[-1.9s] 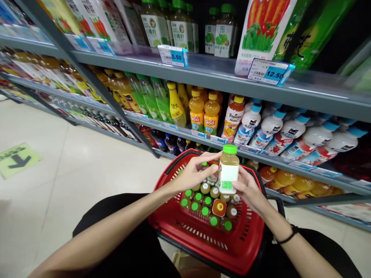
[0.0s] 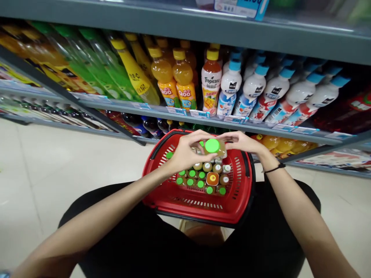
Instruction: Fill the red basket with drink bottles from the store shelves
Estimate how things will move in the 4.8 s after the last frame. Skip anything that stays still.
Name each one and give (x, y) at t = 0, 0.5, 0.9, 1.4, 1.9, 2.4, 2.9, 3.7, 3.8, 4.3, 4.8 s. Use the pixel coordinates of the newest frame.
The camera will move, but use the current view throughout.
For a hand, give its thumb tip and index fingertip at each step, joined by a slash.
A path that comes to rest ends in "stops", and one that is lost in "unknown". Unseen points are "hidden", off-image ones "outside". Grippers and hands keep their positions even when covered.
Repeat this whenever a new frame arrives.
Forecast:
green-capped juice bottle with white label: (215, 149) (231, 159) (230, 152) (227, 153) (227, 153) (228, 152) (230, 154) (228, 169) (229, 169) (230, 158) (229, 158)
left hand: (217, 156)/(218, 141) (232, 163)/(230, 155) (227, 152)/(228, 147) (223, 151)/(226, 147) (227, 152)/(226, 149) (229, 152)/(226, 149) (232, 153)/(228, 150) (226, 170)/(231, 166) (228, 169)/(232, 169) (228, 163)/(231, 154) (231, 159)/(227, 150)
right hand: (223, 148)/(217, 141) (236, 152)/(237, 150) (238, 149)/(241, 144) (240, 149)/(242, 145) (239, 150)/(241, 146) (238, 150)/(241, 146) (239, 150)/(242, 146) (237, 152)/(240, 147) stops

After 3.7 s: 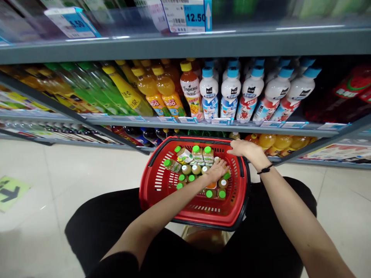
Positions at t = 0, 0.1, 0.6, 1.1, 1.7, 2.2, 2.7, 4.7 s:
green-capped juice bottle with white label: (224, 171) (225, 171) (224, 160) (224, 161) (224, 163) (225, 165) hidden (222, 171)
left hand: (223, 172)/(228, 168) (225, 171)/(229, 171) (224, 165)/(227, 156) (227, 161)/(223, 152) (228, 160)/(221, 153) (229, 164)/(221, 159) unknown

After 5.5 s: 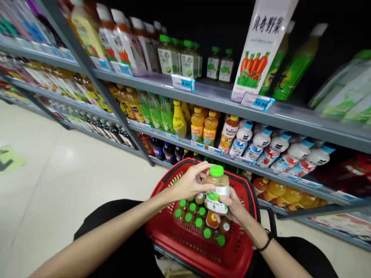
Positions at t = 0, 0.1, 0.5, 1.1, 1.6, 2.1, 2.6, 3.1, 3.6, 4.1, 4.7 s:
green-capped juice bottle with white label: (217, 190) (217, 197) (219, 200) (218, 196) (215, 192) (220, 191) (225, 198) (225, 194) (224, 196) (221, 198) (219, 198)
left hand: (219, 191)/(216, 176) (217, 195)/(217, 178) (218, 213)/(222, 193) (220, 210)/(221, 187) (213, 172)/(211, 178) (214, 193)/(215, 182) (225, 200)/(223, 192) (226, 193)/(219, 189) (225, 195)/(219, 188) (220, 192)/(217, 182) (214, 191)/(210, 188)
right hand: (219, 200)/(209, 185) (219, 211)/(208, 192) (215, 214)/(209, 184) (215, 217)/(210, 189) (214, 198)/(212, 197) (222, 201)/(221, 190) (241, 194)/(244, 193) stops

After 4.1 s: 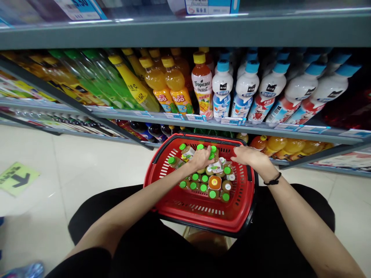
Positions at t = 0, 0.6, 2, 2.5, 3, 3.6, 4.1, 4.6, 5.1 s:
green-capped juice bottle with white label: (214, 165) (214, 165) (207, 166) stops
green-capped lime juice bottle: hidden hidden outside outside (139, 61) (184, 163) (186, 181) (186, 170) (184, 169)
left hand: (214, 159)/(210, 150) (208, 160)/(204, 157) outside outside unknown

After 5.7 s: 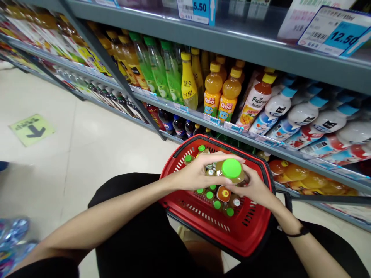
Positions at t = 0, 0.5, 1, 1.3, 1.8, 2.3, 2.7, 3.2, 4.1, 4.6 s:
green-capped lime juice bottle: (232, 173) (233, 181) (231, 179) (217, 168) (202, 163) (201, 158) (201, 160) stops
left hand: (232, 187)/(245, 161) (235, 192)/(252, 177) (232, 190)/(245, 173) (217, 167)/(218, 150) (200, 164)/(207, 157) (199, 153)/(204, 152) (199, 153)/(203, 152) (212, 148)/(215, 145) unknown
right hand: (226, 189)/(227, 170) (228, 190)/(228, 167) (227, 189)/(227, 168) (223, 185)/(222, 169) (232, 178)/(230, 174) (233, 178)/(230, 175) (232, 179)/(229, 176) (232, 180)/(228, 178) (239, 175)/(234, 174) (242, 174)/(236, 174)

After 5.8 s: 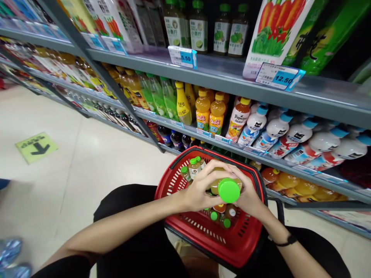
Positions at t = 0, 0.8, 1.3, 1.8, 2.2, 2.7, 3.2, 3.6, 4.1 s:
green-capped lime juice bottle: (226, 188) (225, 176) (224, 178) (215, 180) (201, 189) (203, 189) (202, 193) stops
left hand: (234, 203)/(237, 180) (217, 168)/(225, 157) (222, 171)/(227, 162) (209, 183)/(209, 174) (198, 195)/(200, 188) (199, 191)/(204, 184) (213, 181)/(210, 175) outside (195, 23)/outside
right hand: (218, 193)/(220, 167) (221, 191)/(221, 183) (221, 193)/(221, 181) (221, 192)/(221, 177) (226, 193)/(225, 185) (228, 194)/(226, 187) (228, 195)/(223, 187) (228, 195)/(222, 185) (231, 192)/(223, 184)

